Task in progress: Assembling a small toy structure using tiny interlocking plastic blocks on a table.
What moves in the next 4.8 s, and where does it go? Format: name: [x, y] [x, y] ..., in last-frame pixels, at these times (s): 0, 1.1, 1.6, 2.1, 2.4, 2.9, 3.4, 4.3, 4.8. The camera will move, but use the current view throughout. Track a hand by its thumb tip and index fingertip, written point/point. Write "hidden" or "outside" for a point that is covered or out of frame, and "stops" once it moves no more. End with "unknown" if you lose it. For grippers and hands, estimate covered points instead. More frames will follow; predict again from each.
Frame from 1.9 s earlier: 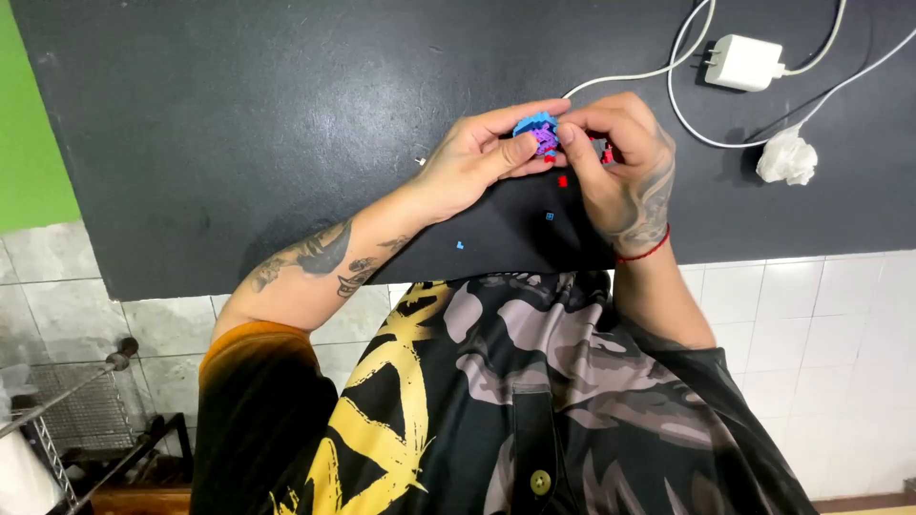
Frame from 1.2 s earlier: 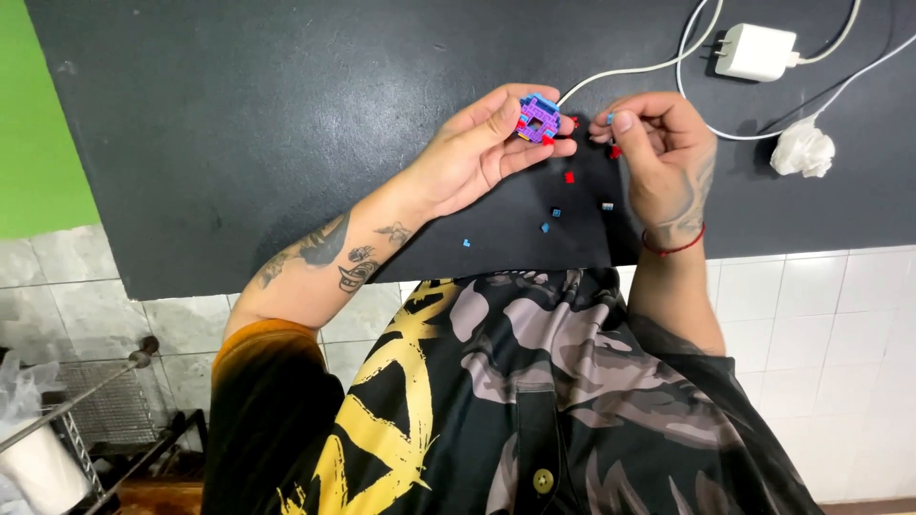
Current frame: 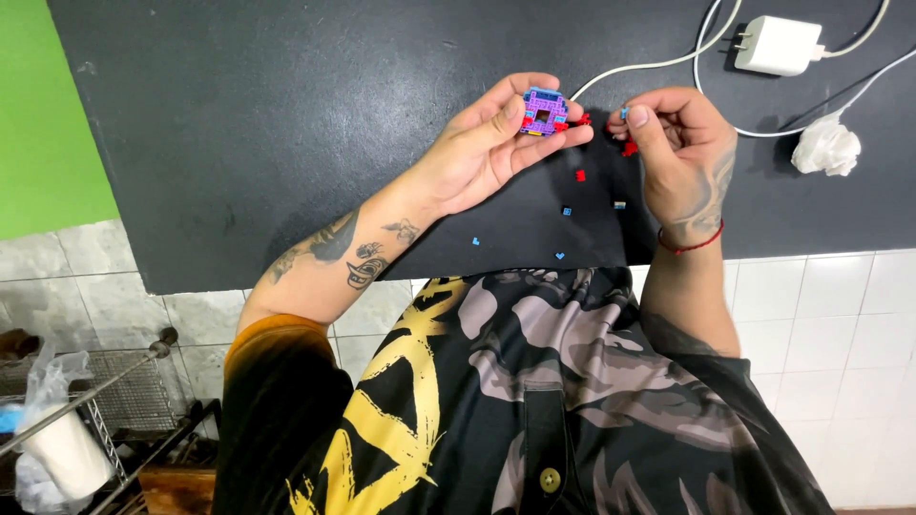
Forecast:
blue and purple block structure: [544, 113] [544, 114] [554, 123] [552, 133] [551, 133] [549, 141] [556, 135] [559, 136] [558, 149]
tiny light blue block: [624, 113] [619, 114] [595, 119] hidden hidden hidden hidden hidden hidden
left hand: [519, 102]/[554, 89] [517, 103]/[554, 89] [534, 121]/[563, 100] [548, 146]/[566, 110] [549, 150]/[564, 110] [555, 171]/[563, 118] [535, 145]/[570, 113] [545, 144]/[569, 113] [560, 164]/[576, 131]
right hand: [634, 106]/[631, 113] [628, 107]/[625, 113] [607, 112]/[603, 118] [588, 114]/[578, 125] [583, 115]/[574, 121] [584, 121]/[578, 125] [601, 128]/[590, 116] [595, 121]/[595, 117] [575, 144]/[582, 138]

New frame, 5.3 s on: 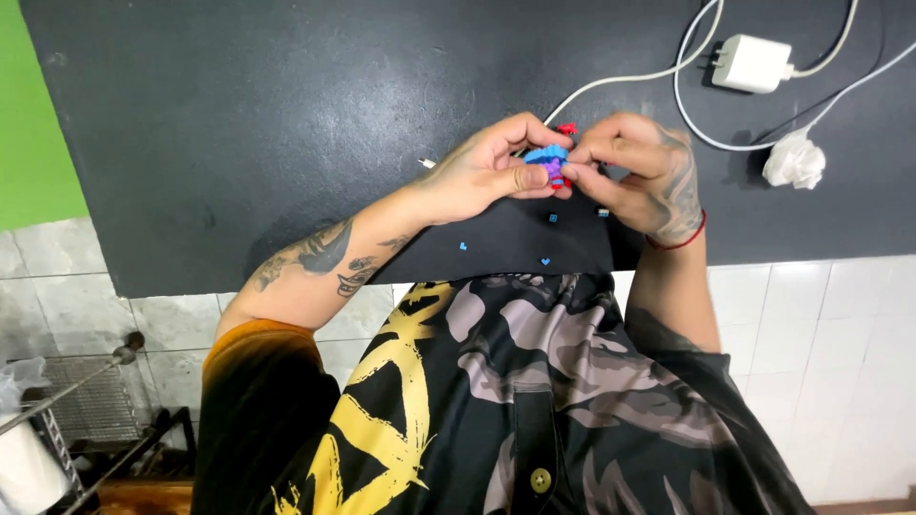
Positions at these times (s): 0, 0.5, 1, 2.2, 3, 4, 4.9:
blue and purple block structure: [548, 163] [521, 102] [536, 122] [539, 161] [546, 168] [540, 166] [540, 153]
small red block: [567, 183] [567, 183] [576, 155] [556, 164] [558, 178] [557, 174] [558, 167]
left hand: [549, 176]/[568, 144] [526, 117]/[530, 81] [533, 146]/[549, 98] [533, 192]/[540, 150] [525, 181]/[551, 149] [529, 184]/[552, 147] [542, 191]/[552, 94]
right hand: [562, 166]/[571, 165] [596, 179]/[597, 178] [575, 161]/[577, 149] [551, 169]/[562, 160] [556, 175]/[573, 142] [558, 175]/[566, 142] [568, 173]/[590, 127]

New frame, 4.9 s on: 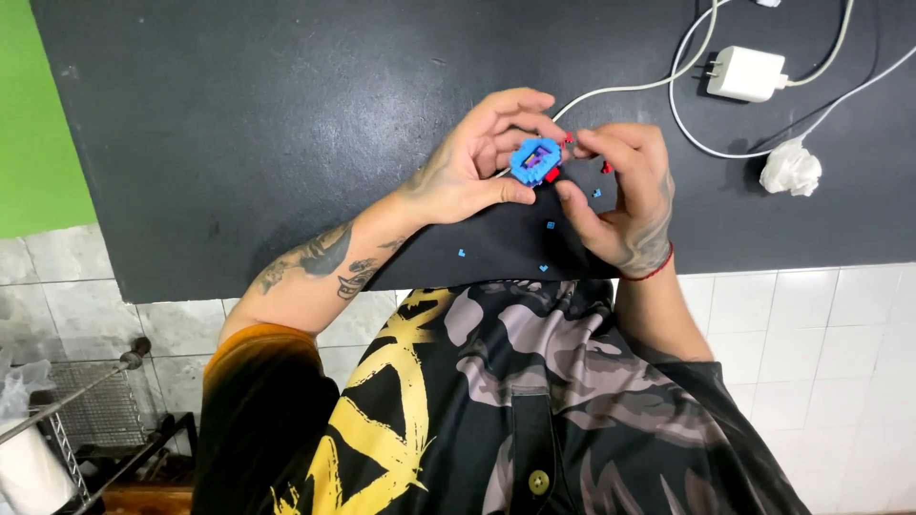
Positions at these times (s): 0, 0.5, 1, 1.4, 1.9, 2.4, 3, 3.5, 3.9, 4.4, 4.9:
blue and purple block structure: [535, 162] [519, 119] [508, 90] [512, 103] [532, 152] [528, 162] [526, 169] [528, 163] [535, 173] [539, 186] [534, 173]
small red block: [552, 175] [543, 117] [523, 88] [524, 94] [551, 157] [549, 161] [546, 167] [547, 159] [553, 174] [557, 189] [551, 174]
left hand: [537, 198]/[547, 104] [530, 157]/[534, 100] [511, 109]/[519, 69] [501, 110]/[521, 78] [547, 190]/[554, 120] [549, 179]/[550, 142] [542, 176]/[543, 152] [544, 182]/[546, 138] [549, 212]/[559, 151] [546, 218]/[568, 168] [540, 195]/[559, 155]
right hand: [563, 181]/[583, 136] [676, 137]/[673, 130] [606, 150]/[612, 131] [593, 151]/[596, 139] [550, 164]/[557, 145] [548, 166]/[554, 158] [545, 172]/[551, 161] [552, 165]/[554, 154] [566, 168]/[559, 168] [558, 186]/[560, 182] [545, 178]/[552, 158]

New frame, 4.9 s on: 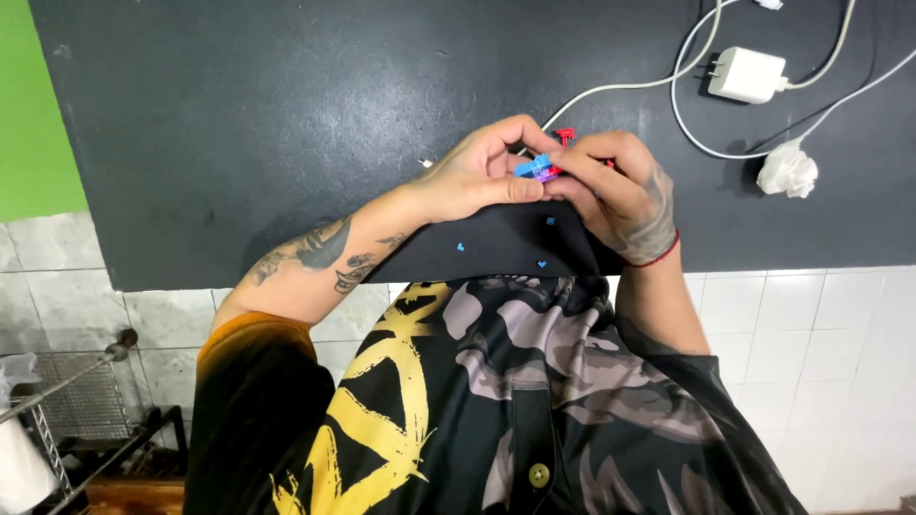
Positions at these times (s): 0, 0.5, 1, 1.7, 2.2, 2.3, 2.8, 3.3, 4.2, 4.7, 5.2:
blue and purple block structure: [535, 169] [531, 139] [517, 139] [498, 150] [499, 153] [499, 155] [497, 152] [499, 155] [497, 182] [496, 196] [514, 146]
small red block: [552, 170] [544, 148] [583, 133] [542, 156] [536, 160] [534, 161] [528, 166] [551, 179] [541, 190] [536, 196] [574, 150]
left hand: [542, 191]/[561, 152] [539, 145]/[561, 125] [523, 141]/[541, 127] [534, 159]/[543, 150] [527, 164]/[534, 159] [527, 164]/[534, 159] [523, 158]/[525, 164] [542, 176]/[555, 172] [542, 205]/[545, 201] [541, 202]/[536, 201] [509, 158]/[550, 132]
right hand: [547, 175]/[554, 154] [551, 148]/[549, 143] [581, 133]/[584, 120] [543, 156]/[543, 150] [535, 160]/[537, 153] [536, 161]/[534, 154] [539, 159]/[533, 159] [549, 181]/[552, 172] [531, 201]/[533, 203] [532, 200]/[535, 194] [575, 146]/[575, 148]

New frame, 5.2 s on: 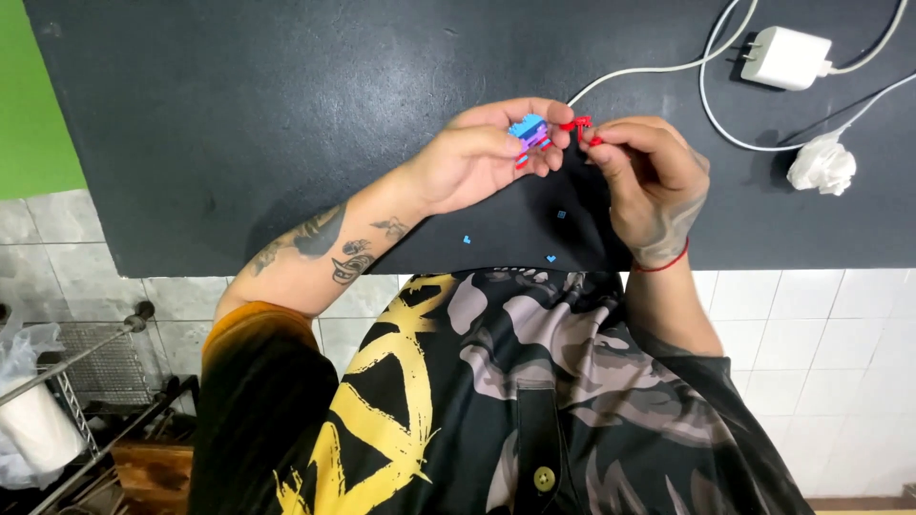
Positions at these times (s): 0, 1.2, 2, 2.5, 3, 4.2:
blue and purple block structure: [530, 136] [533, 157] [526, 171] [527, 173] [530, 185] [527, 189]
left hand: [524, 149]/[570, 120] [527, 160]/[571, 150] [521, 178]/[569, 154] [533, 173]/[562, 169] [535, 187]/[572, 177] [539, 182]/[567, 186]
right hand: [597, 138]/[597, 139] [542, 156]/[539, 158] [541, 182]/[540, 175] [537, 174]/[542, 175] [538, 180]/[552, 192] [533, 177]/[554, 181]

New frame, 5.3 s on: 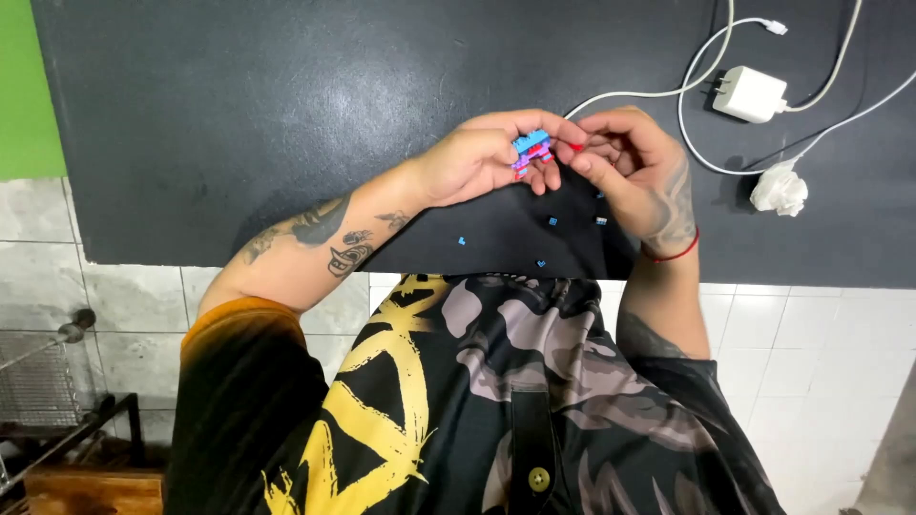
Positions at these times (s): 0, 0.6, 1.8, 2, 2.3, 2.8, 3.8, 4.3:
blue and purple block structure: [531, 150] [539, 155] [545, 140] [546, 143] [548, 125] [551, 140] [555, 143] [557, 152]
small red block: [577, 147] hidden [566, 144] [572, 145] [603, 129] [569, 141] [568, 142] [570, 157]
left hand: [513, 160]/[577, 137] [534, 170]/[584, 127] [551, 156]/[567, 117] [559, 167]/[566, 114] [543, 129]/[564, 97] [549, 140]/[564, 115] [543, 128]/[571, 122] [549, 148]/[575, 123]
right hand: [574, 157]/[581, 120] [572, 137]/[578, 124] [566, 152]/[572, 143] [573, 151]/[577, 144] [600, 131]/[606, 130] [578, 142]/[575, 133] [586, 151]/[591, 140] [572, 162]/[573, 151]

